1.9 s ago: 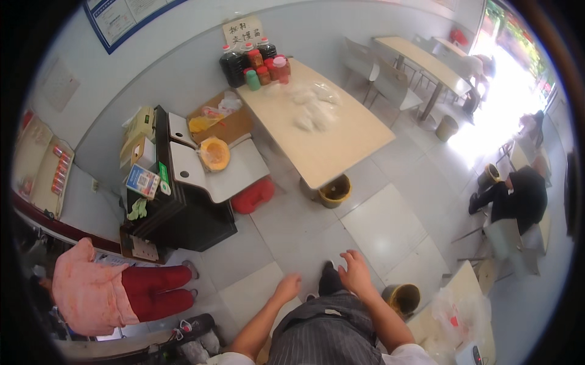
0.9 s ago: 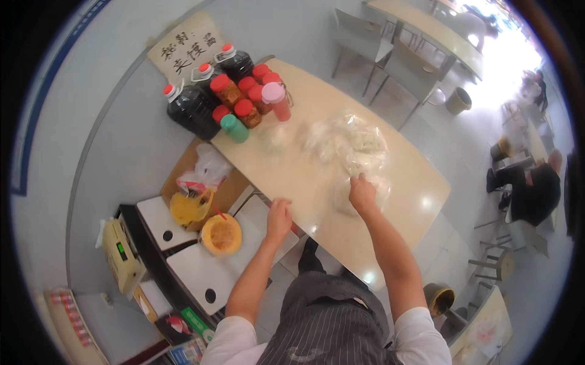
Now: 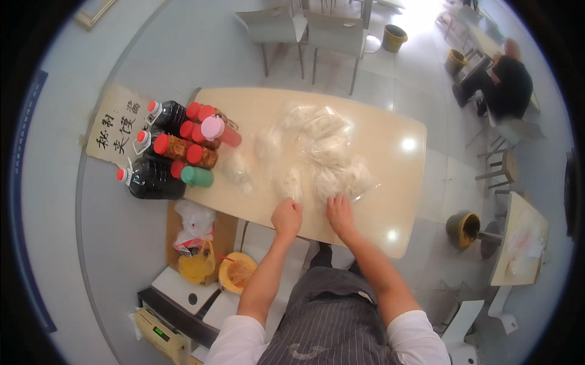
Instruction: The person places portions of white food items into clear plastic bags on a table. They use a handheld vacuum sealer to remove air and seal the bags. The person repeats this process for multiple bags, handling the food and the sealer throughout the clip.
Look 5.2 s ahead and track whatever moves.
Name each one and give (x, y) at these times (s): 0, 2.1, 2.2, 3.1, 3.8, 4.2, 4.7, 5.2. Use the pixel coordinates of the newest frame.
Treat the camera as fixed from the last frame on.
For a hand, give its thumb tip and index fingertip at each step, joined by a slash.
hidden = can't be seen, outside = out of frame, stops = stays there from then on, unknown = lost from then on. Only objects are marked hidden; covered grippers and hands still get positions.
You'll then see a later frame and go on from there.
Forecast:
clear pouch of white food: (290, 181) (399, 250) (407, 254) (460, 289) (500, 281) (504, 269) (496, 266) (494, 268)
clear pouch of white food: (330, 182) (433, 275) (437, 279) (452, 319) (489, 317) (507, 307) (531, 263) (532, 254)
left hand: (295, 203)/(292, 207) (396, 251)/(400, 249) (410, 257)/(413, 256) (461, 286)/(459, 285) (503, 274)/(502, 274) (505, 265)/(504, 265) (494, 269)/(494, 267) (492, 277)/(493, 274)
right hand: (329, 208)/(332, 202) (448, 280)/(450, 279) (451, 287)/(454, 285) (462, 325)/(461, 325) (493, 326)/(492, 325) (510, 317)/(510, 317) (535, 271)/(535, 270) (537, 254)/(536, 254)

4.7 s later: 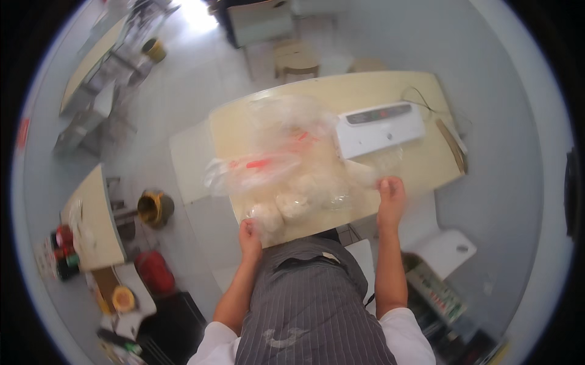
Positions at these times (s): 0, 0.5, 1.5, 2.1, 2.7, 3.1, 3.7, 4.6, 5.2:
clear pouch of white food: (264, 217) (259, 223) (269, 230) (266, 226) (236, 261) (193, 275) (101, 267) (81, 231) (88, 243)
clear pouch of white food: (363, 173) (307, 169) (312, 189) stops
left hand: (256, 225)/(256, 223) (265, 237)/(264, 231) (268, 247)/(253, 226) (272, 241)/(263, 237) (234, 265)/(238, 263) (192, 274)/(196, 273) (103, 269)/(107, 270) (94, 238)/(91, 230) (94, 229)/(93, 222)
right hand: (384, 182)/(382, 182) (324, 161)/(323, 160) (316, 155)/(308, 149) (296, 194)/(278, 189) (279, 219)/(272, 216) (290, 222)/(277, 209) (222, 207)/(213, 192) (173, 272)/(182, 265) (193, 290)/(192, 284)

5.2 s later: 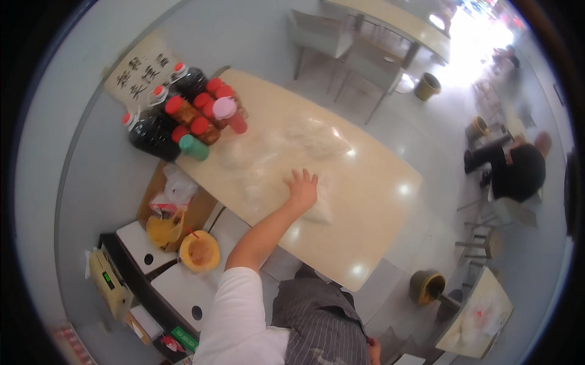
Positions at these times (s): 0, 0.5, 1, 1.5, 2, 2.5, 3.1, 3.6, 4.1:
filled plastic carrier bag with red print: (487, 315) (487, 315) (487, 315) (491, 301) (488, 295) (484, 295) (483, 293) (486, 295) (489, 296)
left hand: (310, 187)/(310, 175) (373, 293)/(378, 291) (432, 325)/(433, 325) (486, 315)/(486, 315) (479, 299)/(479, 299) (481, 294)/(485, 284) (476, 302)/(482, 290) (481, 294)/(486, 282) (483, 303)/(484, 299)
right hand: (367, 343)/(367, 338) (339, 355)/(341, 352) outside (481, 341)/(482, 338) (491, 300)/(494, 294) (488, 305)/(491, 299) (492, 297)/(494, 289) (489, 312)/(495, 305) (464, 355)/(468, 349)

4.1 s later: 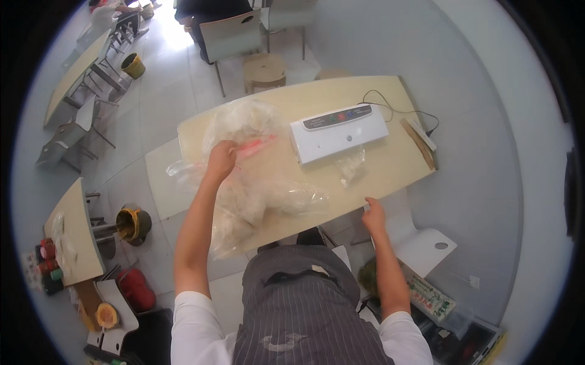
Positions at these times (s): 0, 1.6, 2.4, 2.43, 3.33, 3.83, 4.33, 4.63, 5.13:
filled plastic carrier bag with red print: (244, 130) (239, 133) (239, 133) (239, 133) (239, 133) (245, 124) (255, 120) (249, 120) (249, 120)
clear pouch of white food: (350, 167) (339, 170) (344, 170) (345, 170) (309, 179) (244, 129) hidden hidden hidden
left hand: (233, 149)/(234, 143) (351, 169)/(333, 170) (336, 168)/(337, 173) (336, 168)/(337, 173) (298, 185)/(296, 192) (235, 139)/(238, 141) (219, 141)/(218, 129) (247, 196)/(232, 177) (268, 207)/(251, 192)
right hand: (369, 210)/(367, 197) (355, 158)/(347, 140) (351, 145)/(342, 133) (351, 146)/(343, 134) (336, 147)/(330, 137) (280, 106)/(271, 93) (288, 80)/(280, 67) (317, 165)/(307, 154) (325, 196)/(323, 194)

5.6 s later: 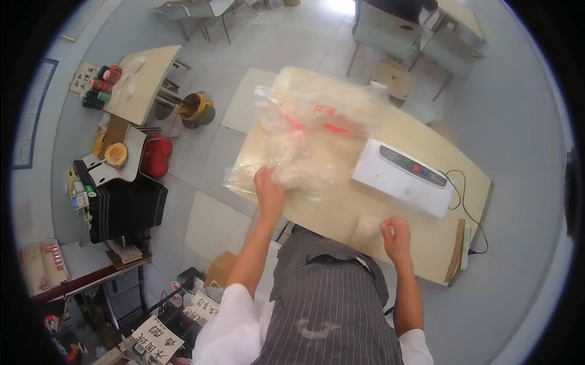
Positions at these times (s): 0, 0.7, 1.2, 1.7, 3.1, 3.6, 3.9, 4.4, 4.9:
clear pouch of white food: (367, 229) (373, 218) (365, 224) (376, 228) (386, 212) (391, 217) (389, 219) (395, 225) (395, 225)
left hand: (277, 184)/(274, 168) (363, 217)/(355, 215) (355, 223)/(351, 219) (365, 221)/(358, 218) (367, 195)/(376, 182) (389, 203)/(395, 188) (387, 200)/(393, 185) (371, 201)/(374, 199) (372, 153)/(372, 148)
right hand: (383, 226)/(386, 226) (412, 199)/(413, 179) (414, 192)/(411, 172) (434, 169)/(436, 152) (400, 208)/(406, 194) (419, 199)/(423, 184) (432, 176)/(432, 163) (411, 208)/(414, 199) (441, 187)/(439, 193)

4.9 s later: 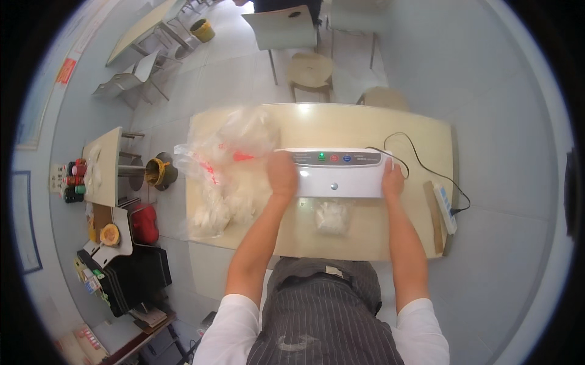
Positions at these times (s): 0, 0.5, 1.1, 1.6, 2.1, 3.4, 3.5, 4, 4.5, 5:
white vacuum sealer: (336, 173) (332, 178) (333, 178) (350, 178) (342, 186) stops
filled plastic carrier bag with red print: (245, 136) (245, 136) (245, 136) (245, 136) (240, 140) (255, 137) (252, 136) (260, 129) stops
empty plastic carrier bag with red print: (199, 166) (199, 166) (199, 166) (199, 166) (199, 166) (199, 166) (199, 166) (202, 171) (216, 172) (240, 175)
left hand: (291, 162)/(289, 157) (277, 166)/(272, 172) (277, 167)/(272, 174) (299, 167)/(292, 172) (245, 170)/(243, 165) (208, 117)/(210, 110) (205, 123)/(207, 116) (231, 173)/(231, 170) (211, 162)/(206, 157) (230, 183)/(230, 173)
right hand: (388, 159)/(392, 165) (390, 165)/(394, 171) (390, 166)/(394, 170) (403, 166)/(406, 170) (375, 184)/(384, 170) (300, 103)/(301, 88) (304, 111)/(304, 96) (248, 196)/(243, 188) (258, 160)/(254, 160) (275, 172)/(270, 173)

